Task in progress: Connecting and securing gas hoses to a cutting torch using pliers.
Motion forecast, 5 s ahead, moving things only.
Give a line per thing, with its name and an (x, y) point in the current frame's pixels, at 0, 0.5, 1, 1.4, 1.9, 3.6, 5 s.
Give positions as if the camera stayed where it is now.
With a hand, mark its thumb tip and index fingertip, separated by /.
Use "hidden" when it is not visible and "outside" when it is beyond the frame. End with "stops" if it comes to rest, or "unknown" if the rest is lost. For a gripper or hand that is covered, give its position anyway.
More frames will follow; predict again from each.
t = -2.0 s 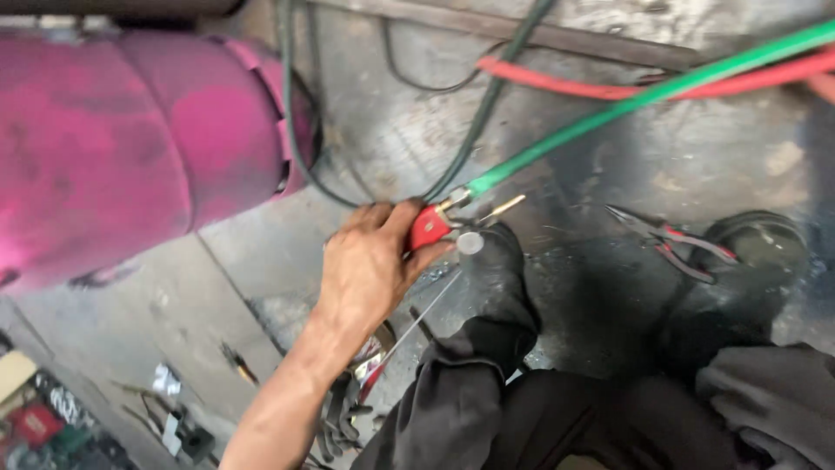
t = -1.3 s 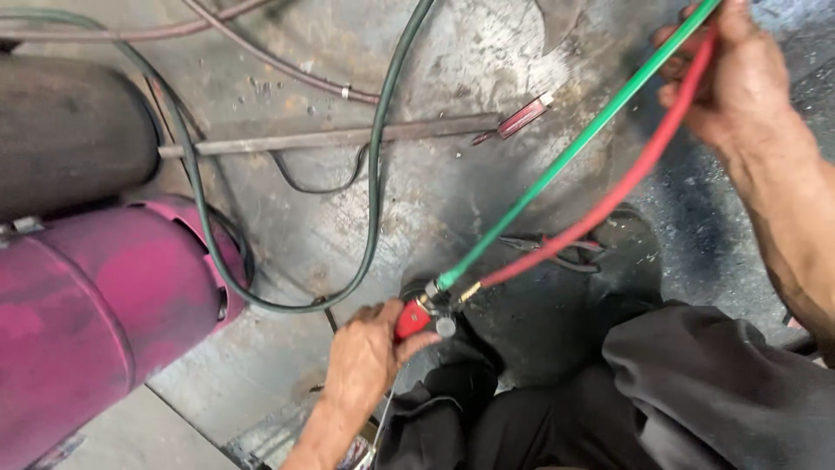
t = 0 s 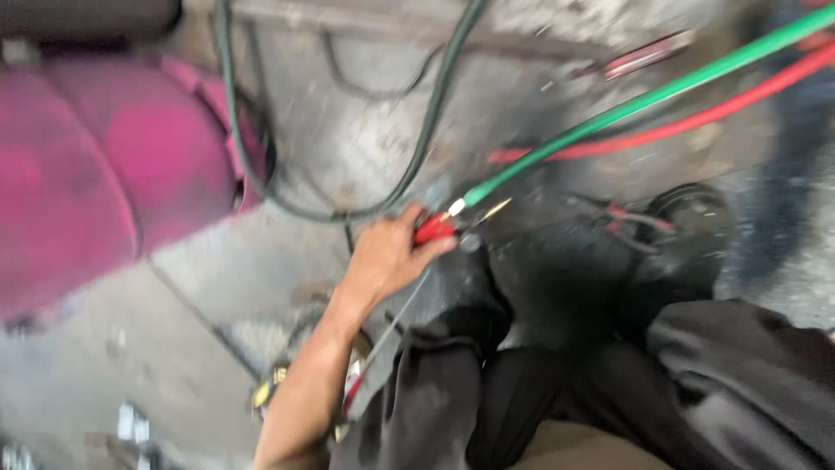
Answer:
cutting torch with red handle: (431, 231) (411, 184) (401, 221) (360, 228) (370, 213) (456, 230) (469, 223)
green gas hose: hidden hidden (572, 63) (609, 115) (564, 56) (585, 126) (572, 140)
red gas hose: hidden hidden (595, 91) (617, 59) hidden hidden hidden
needle-nose pliers with red and black handles: (618, 219) (618, 219) (618, 219) (618, 219) (618, 219) (694, 224) (629, 236)
left hand: (453, 243)/(424, 214) (425, 196)/(405, 191) (413, 225)/(391, 230) (381, 234)/(359, 231) (377, 216)/(367, 197) (462, 249)/(451, 216) (453, 222)/(449, 221)

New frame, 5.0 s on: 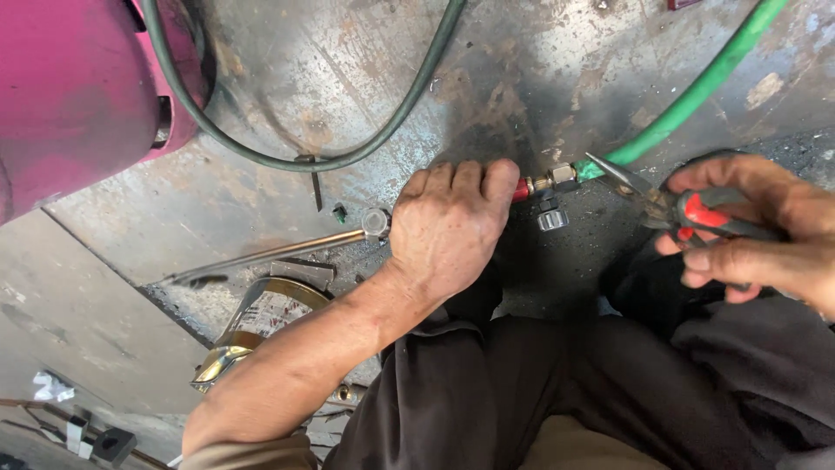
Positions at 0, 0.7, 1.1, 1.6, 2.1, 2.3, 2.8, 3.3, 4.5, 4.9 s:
cutting torch with red handle: (517, 192) (523, 204) (535, 221) (537, 251) (539, 259) (531, 245) (506, 218) (489, 255) (490, 206) (496, 228)
green gas hose: (702, 89) (692, 111) (713, 136) (721, 151) (700, 139) (682, 127) (633, 110) (620, 125) (599, 98) (619, 102)
needle-nose pliers with red and black handles: (681, 211) (658, 235) (671, 271) (672, 287) (666, 276) (663, 256) (616, 233) (613, 262) (605, 207) (611, 232)
left hand: (494, 188)/(491, 188) (494, 204)/(491, 205) (507, 222)/(504, 219) (526, 264)/(516, 244) (547, 287)/(522, 257) (553, 271)/(519, 254) (491, 223)/(476, 224) (526, 265)/(492, 261) (487, 212)/(462, 202) (496, 233)/(473, 213)
right hand: (694, 256)/(689, 204) (672, 303)/(631, 248) (694, 340)/(658, 261) (698, 353)/(661, 253) (708, 346)/(665, 263) (691, 317)/(647, 240) (653, 301)/(635, 258) (666, 318)/(616, 248) (654, 266)/(617, 212) (660, 291)/(650, 235)

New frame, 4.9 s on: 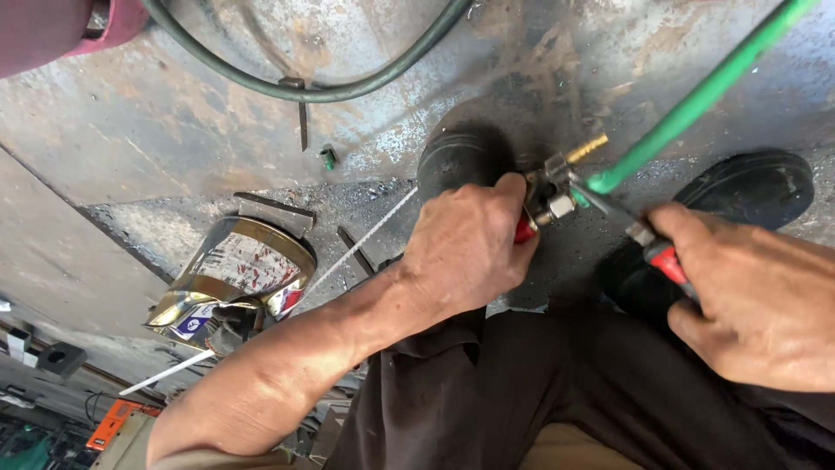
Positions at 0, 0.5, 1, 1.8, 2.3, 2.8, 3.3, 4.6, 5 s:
cutting torch with red handle: (526, 226) (516, 252) (534, 227) (493, 181) (516, 185) (500, 187) (511, 193) (501, 191) (365, 169)
green gas hose: (702, 101) (710, 117) (687, 107) (612, 63) (669, 73) (649, 57) (580, 150) (595, 178) (581, 184)
needle-nose pliers with red and black handles: (652, 244) (646, 253) (640, 262) (617, 204) (636, 194) (672, 214) hidden hidden hidden
left hand: (525, 231)/(503, 205) (539, 268)/(524, 269) (542, 235)/(522, 234) (525, 212)/(506, 218) (522, 190)/(490, 172) (519, 197)/(504, 197) (531, 203)/(517, 198) (503, 196)/(495, 171) (491, 159)/(491, 152)

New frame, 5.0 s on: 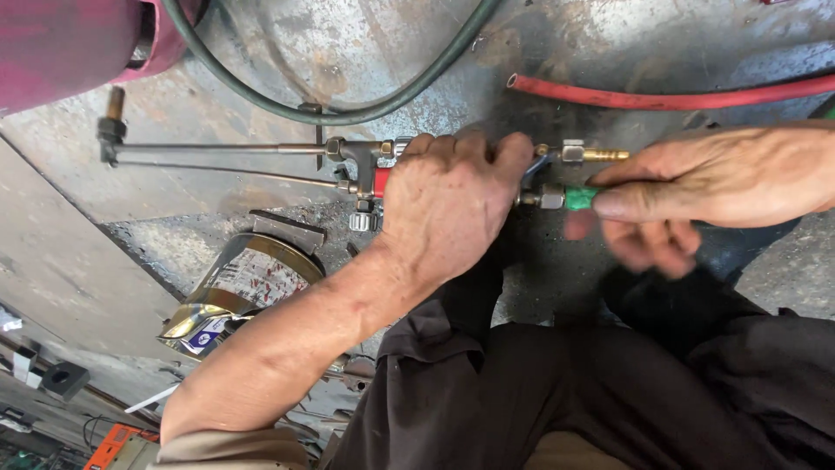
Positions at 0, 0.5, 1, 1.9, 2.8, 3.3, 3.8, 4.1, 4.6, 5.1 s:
cutting torch with red handle: (384, 180) (539, 217) (483, 176) (503, 186) (385, 244) (387, 244) (395, 261) (525, 230) (398, 246) (405, 247)
green gas hose: (584, 198) (660, 204) (694, 68) (667, 72) (688, 84) (689, 76) (694, 102) (699, 120) (699, 100) (707, 100)
needle-nose pliers with red and black handles: hidden hidden (700, 174) (670, 211) (644, 201) (639, 205) (635, 242) (632, 259) (645, 229) (664, 220)
left hand: (500, 173)/(500, 166) (544, 221)/(541, 213) (532, 182)/(523, 151) (529, 187)/(519, 130) (543, 204)/(539, 151) (540, 202)/(535, 145) (565, 215)/(552, 175) (569, 226)/(561, 208) (569, 206)/(555, 160) (567, 212)/(562, 152)
right hand: (595, 214)/(595, 225) (652, 254)/(662, 206) (723, 182)/(731, 165) (665, 265)/(666, 247) (664, 260)/(660, 247) (635, 266)/(661, 266) (634, 297)/(661, 271) (641, 299)/(658, 276) (668, 296)/(660, 275) (684, 277)/(667, 254)

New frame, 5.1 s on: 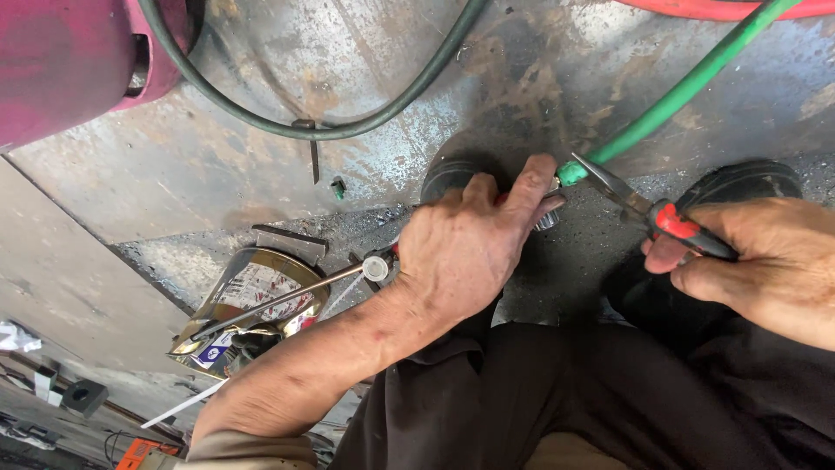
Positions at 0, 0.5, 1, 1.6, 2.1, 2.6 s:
cutting torch with red handle: (395, 253) (395, 264) (524, 231) (490, 183) (511, 188) (516, 204)
green gas hose: (681, 97) (679, 97) (685, 121) (643, 70) (599, 119) (600, 129)
needle-nose pliers with red and black handles: (655, 214) (649, 220) (643, 251) (694, 179) hidden hidden
left hand: (552, 212)/(544, 154) (558, 214)/(544, 168) (560, 229)/(555, 222) (528, 182)/(523, 137) (535, 184)/(523, 144) (529, 179)/(535, 159)
right hand: (677, 270)/(660, 248) (670, 275)/(670, 265) (669, 301)/(677, 261) (715, 227)/(703, 179) (650, 134)/(638, 63) (643, 138)/(628, 88)

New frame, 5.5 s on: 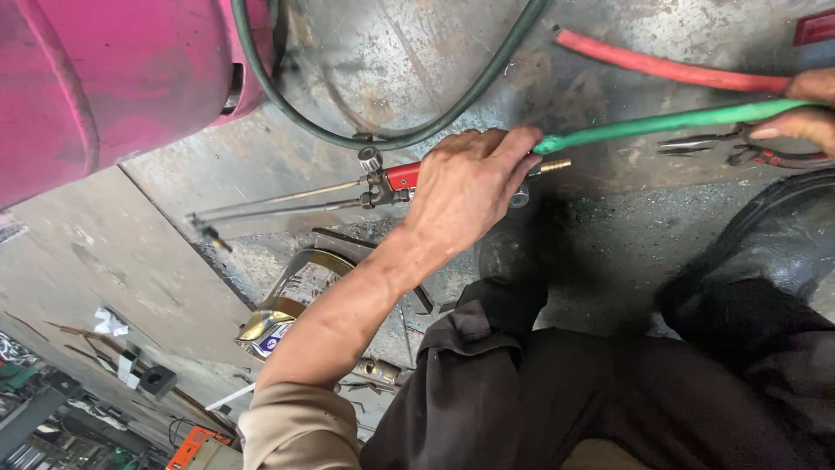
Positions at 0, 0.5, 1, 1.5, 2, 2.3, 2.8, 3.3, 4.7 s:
cutting torch with red handle: (407, 176) (500, 128) (479, 116) (481, 105) (471, 97) (463, 154) (520, 182) (607, 215) hidden
green gas hose: hidden (670, 38) (720, 13) (698, 6) outside outside outside outside hidden
red gas hose: (678, 72) (678, 72) (678, 72) (733, 86) (688, 85) (596, 48) stops
left hand: (535, 159)/(533, 135) (524, 120)/(514, 91) (514, 106)/(496, 101) (510, 87)/(494, 88) (497, 68)/(467, 80) (490, 104)/(462, 132) (601, 84)/(587, 113) (713, 124)/(689, 150) unknown

